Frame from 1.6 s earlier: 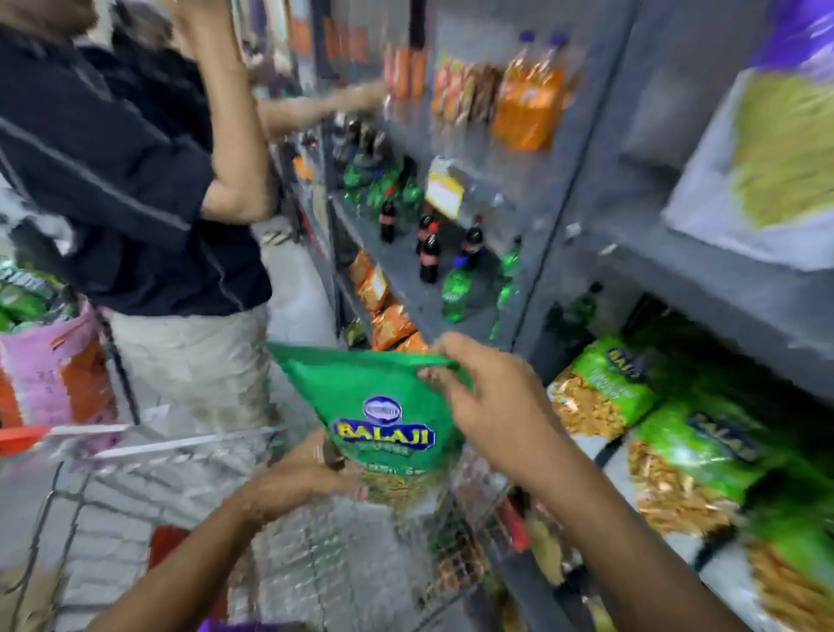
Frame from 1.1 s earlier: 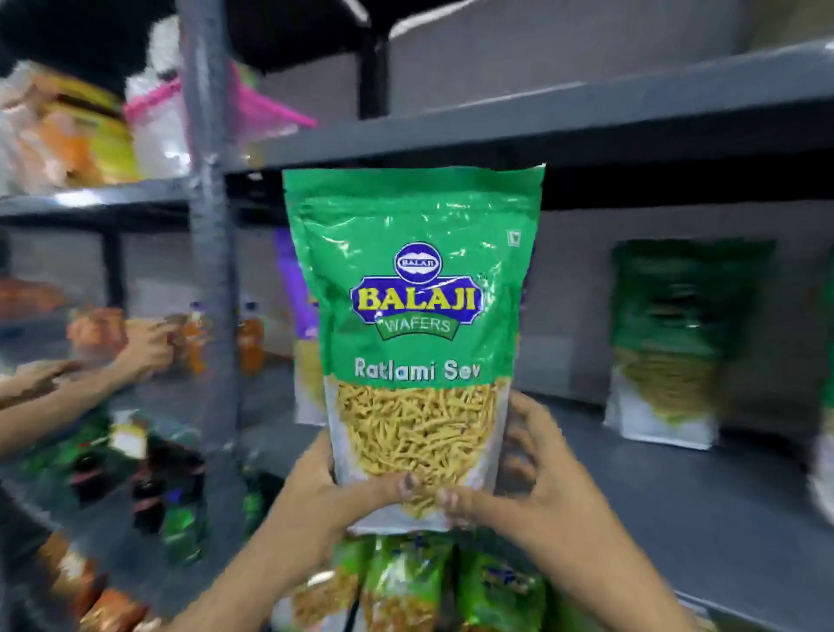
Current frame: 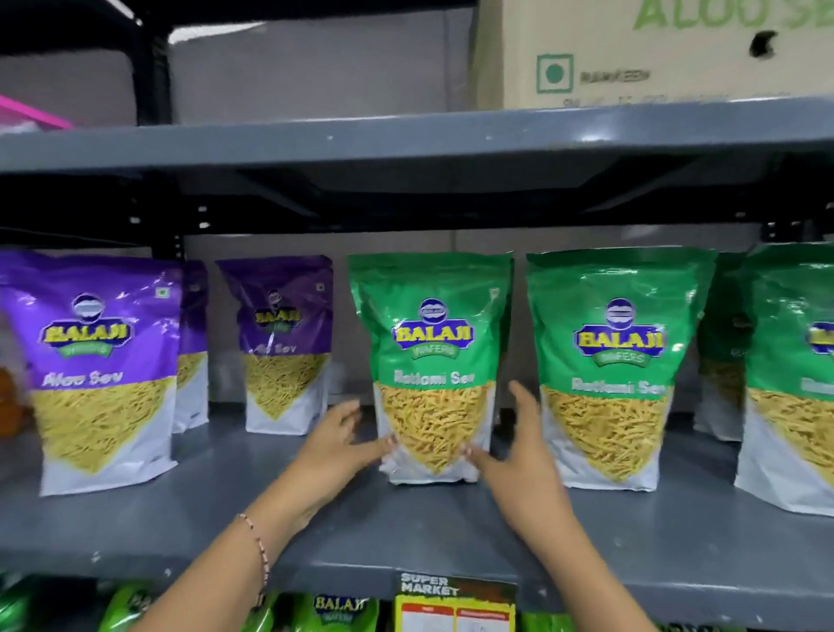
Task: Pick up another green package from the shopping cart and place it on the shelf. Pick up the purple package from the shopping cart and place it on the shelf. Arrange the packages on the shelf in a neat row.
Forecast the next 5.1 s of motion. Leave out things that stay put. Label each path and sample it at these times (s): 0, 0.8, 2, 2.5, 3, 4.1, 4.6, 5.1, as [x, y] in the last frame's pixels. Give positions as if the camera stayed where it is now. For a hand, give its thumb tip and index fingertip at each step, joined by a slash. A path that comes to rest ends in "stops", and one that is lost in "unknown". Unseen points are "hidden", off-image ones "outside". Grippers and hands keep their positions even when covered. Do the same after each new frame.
green Balaji Ratlami Sev package: [615, 367] [615, 367] [615, 367] [615, 367] [615, 367] [603, 366] [643, 367] [646, 369]
purple Balaji Aloo Sev package: hidden hidden outside [96, 372] [239, 363] [245, 366] stops
right hand: [463, 445]/[507, 380] outside unknown

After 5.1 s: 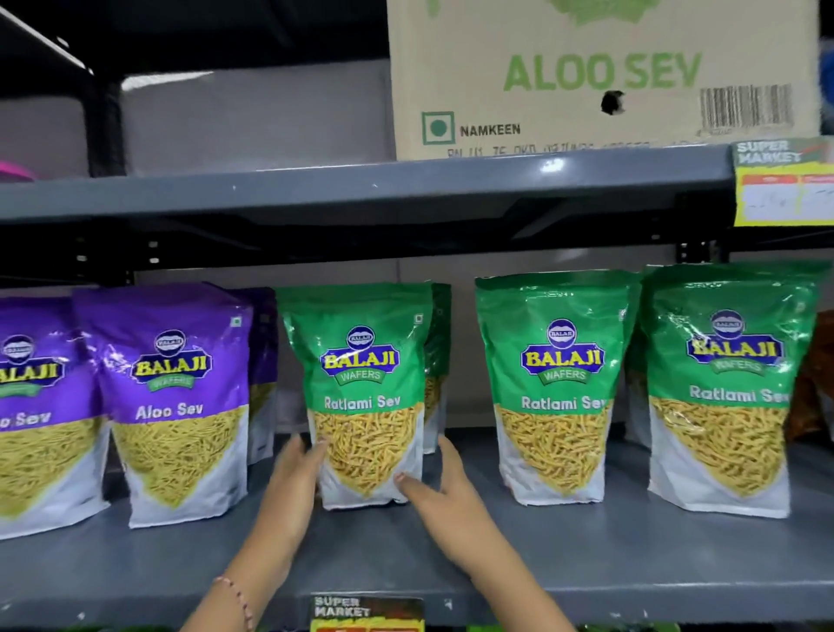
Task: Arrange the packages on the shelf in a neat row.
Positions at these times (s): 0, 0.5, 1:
green Balaji Ratlami Sev package: [361, 394] [392, 391] [381, 391]
left hand: [338, 435]/[335, 416] [375, 450]/[378, 433] [140, 444]/[132, 421]
right hand: [399, 474]/[437, 429] [394, 472]/[431, 432] [202, 496]/[233, 448]

